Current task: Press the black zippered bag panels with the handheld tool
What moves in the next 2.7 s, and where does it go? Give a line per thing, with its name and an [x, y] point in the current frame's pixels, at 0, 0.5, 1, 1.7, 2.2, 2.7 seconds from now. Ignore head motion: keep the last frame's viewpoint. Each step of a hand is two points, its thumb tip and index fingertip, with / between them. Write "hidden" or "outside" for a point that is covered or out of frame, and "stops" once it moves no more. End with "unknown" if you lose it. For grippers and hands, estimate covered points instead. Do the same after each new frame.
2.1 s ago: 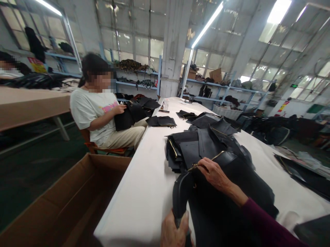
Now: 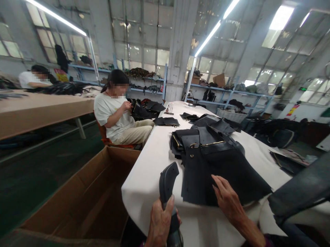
black curved handheld tool: [168, 196] [182, 188] [192, 177] [172, 166] [188, 173] [178, 167]
black bag panel with gold zipper and ring: [219, 173] [219, 175] [217, 177] [211, 173] [214, 173] [211, 174]
left hand: [176, 193]/[175, 207] [190, 197]/[187, 209] [199, 179]/[197, 186] [178, 167]/[179, 178] [192, 175]/[193, 184] [182, 169]/[183, 179]
right hand: [216, 186]/[211, 176] [205, 149]/[206, 145] [205, 154]/[204, 153] [204, 160]/[199, 154] [205, 164]/[201, 158] [205, 160]/[201, 155]

